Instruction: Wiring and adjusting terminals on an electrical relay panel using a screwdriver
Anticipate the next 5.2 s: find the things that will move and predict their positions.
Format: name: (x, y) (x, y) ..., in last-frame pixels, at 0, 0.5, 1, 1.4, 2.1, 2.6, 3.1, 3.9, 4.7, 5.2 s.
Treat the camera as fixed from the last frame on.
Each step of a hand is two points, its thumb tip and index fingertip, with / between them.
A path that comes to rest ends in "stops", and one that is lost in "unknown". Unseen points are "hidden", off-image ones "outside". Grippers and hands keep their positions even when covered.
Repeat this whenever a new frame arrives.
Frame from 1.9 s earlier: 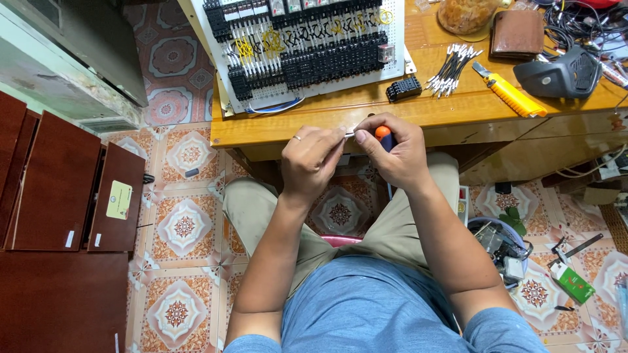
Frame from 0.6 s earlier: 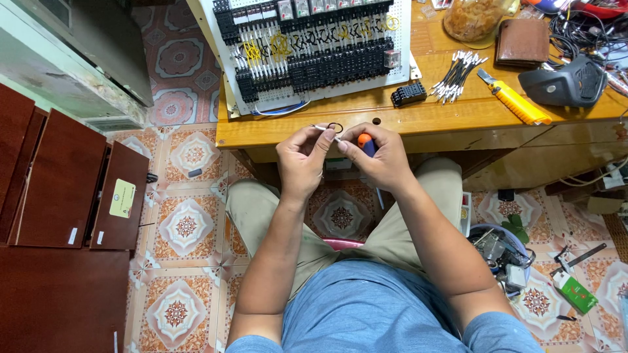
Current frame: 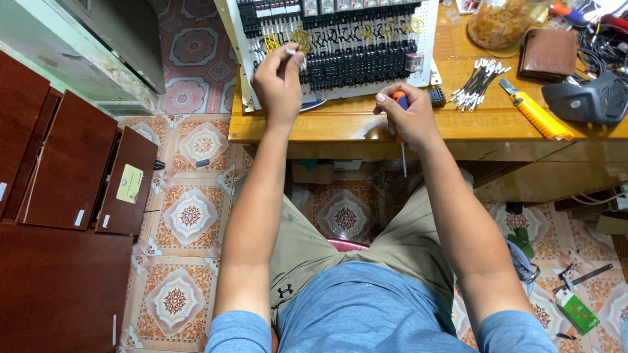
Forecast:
orange and blue screwdriver: (400, 133) (403, 135) (399, 136) (367, 81) (332, 70) (315, 79) (322, 62) (318, 72) stops
short black jumper wire with white ends: (293, 52) (308, 38) stops
left hand: (299, 54)/(299, 48) (312, 35)/(309, 33) (313, 36)/(312, 32) (314, 37)/(312, 33) (315, 37)/(310, 33) (317, 36)/(309, 33) (314, 36)/(309, 34) stops
right hand: (377, 97)/(379, 103) (385, 100)/(387, 104) (392, 96)/(395, 105) (371, 75)/(392, 67) (313, 70)/(319, 56) (303, 77)/(314, 64) (307, 71)/(312, 65) (306, 74)/(307, 71) stops

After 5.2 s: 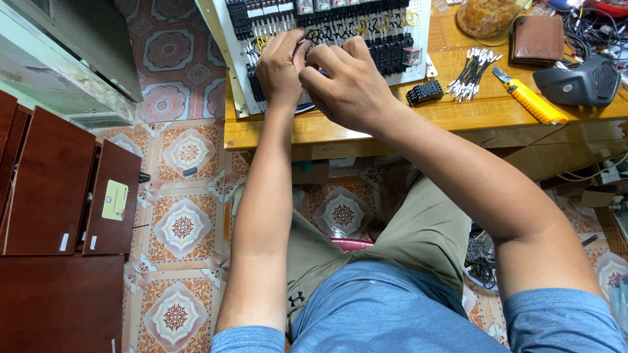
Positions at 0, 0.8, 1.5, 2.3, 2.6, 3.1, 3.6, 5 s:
orange and blue screwdriver: (322, 74) hidden hidden (378, 108) (380, 107) (382, 107) (382, 106) (383, 102)
short black jumper wire with white ends: (304, 40) (302, 42) (302, 42) (298, 42) (289, 48) (293, 45) (294, 45) (293, 37)
left hand: (306, 39)/(305, 37) (307, 40)/(305, 38) (307, 40)/(305, 38) (316, 35)/(303, 41) (303, 30)/(298, 36) (298, 36)/(297, 35) (297, 40)/(297, 37) (300, 37)/(292, 29)
right hand: (304, 75)/(314, 77) (307, 71)/(315, 66) (324, 68)/(324, 74) (389, 99)/(395, 98) (392, 97)/(398, 97) (393, 96)/(400, 96) stops

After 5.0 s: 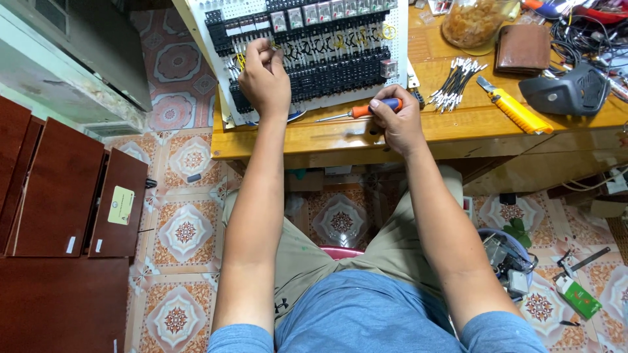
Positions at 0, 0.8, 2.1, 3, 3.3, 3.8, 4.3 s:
orange and blue screwdriver: (361, 111) (361, 111) (361, 112) (344, 79) (298, 41) (280, 47) (276, 32)
left hand: (279, 50)/(270, 43) (275, 48)/(276, 47) (278, 50)/(274, 48) (280, 50)/(279, 55) stops
right hand: (372, 102)/(379, 102) (371, 102)/(379, 102) (372, 102)/(380, 103) (358, 72)/(367, 72) (299, 38)/(311, 32) (285, 42)/(288, 35) (267, 39)/(270, 36)

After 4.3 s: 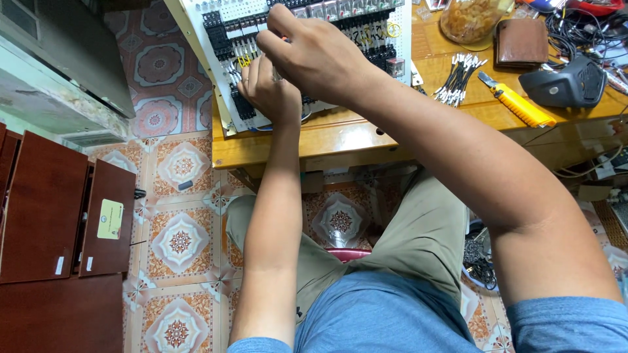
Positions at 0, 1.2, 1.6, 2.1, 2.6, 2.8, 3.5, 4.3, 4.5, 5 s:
left hand: (275, 60)/(280, 66) (279, 53)/(281, 65) (288, 52)/(282, 67) (277, 60)/(280, 65) (278, 57)/(280, 62) (278, 58)/(279, 64) (279, 55)/(280, 65) stops
right hand: (275, 49)/(279, 46) (273, 57)/(276, 50) (285, 59)/(274, 49) (278, 54)/(280, 48) (279, 57)/(276, 45) (277, 51)/(282, 42) (284, 53)/(286, 44) (290, 52)/(290, 42) stops

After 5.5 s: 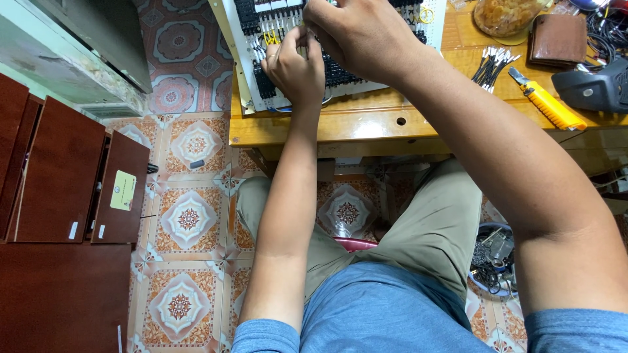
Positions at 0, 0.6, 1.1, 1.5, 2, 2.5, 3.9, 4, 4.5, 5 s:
orange and blue screwdriver: hidden hidden hidden hidden hidden hidden (336, 34) (363, 42) (388, 124) (393, 120)
right hand: (317, 26)/(324, 21) (320, 28)/(324, 23) (318, 32)/(323, 25) (320, 40)/(313, 26) (322, 22)/(312, 7) (304, 25)/outside (335, 35)/(349, 33) (375, 43)/(385, 43) (399, 108)/(403, 112) (406, 102)/(411, 109)

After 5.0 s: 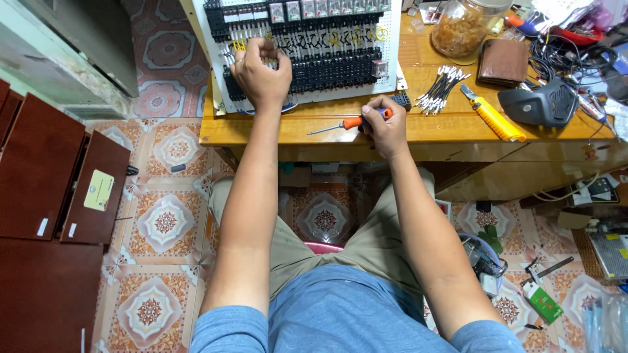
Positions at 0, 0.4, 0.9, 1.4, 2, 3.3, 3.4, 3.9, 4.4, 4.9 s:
orange and blue screwdriver: (352, 123) (353, 120) (355, 118) (353, 117) (352, 116) (471, 80) (467, 78) (458, 77) (480, 75) (436, 120)
left hand: (275, 51)/(272, 48) (276, 54)/(273, 50) (276, 53)/(274, 50) (260, 44)/(262, 41) (278, 52)/(276, 43) (343, 85)/(335, 70) (342, 85)/(335, 71) (339, 84)/(336, 71) (338, 86)/(334, 72) (396, 107)/(401, 99)
right hand: (363, 107)/(368, 113) (365, 105)/(369, 113) (366, 104)/(372, 113) (364, 102)/(370, 110) (362, 102)/(367, 110) (456, 84)/(464, 77) (453, 84)/(465, 75) (451, 86)/(459, 74) (469, 84)/(471, 70) (442, 125)/(440, 109)

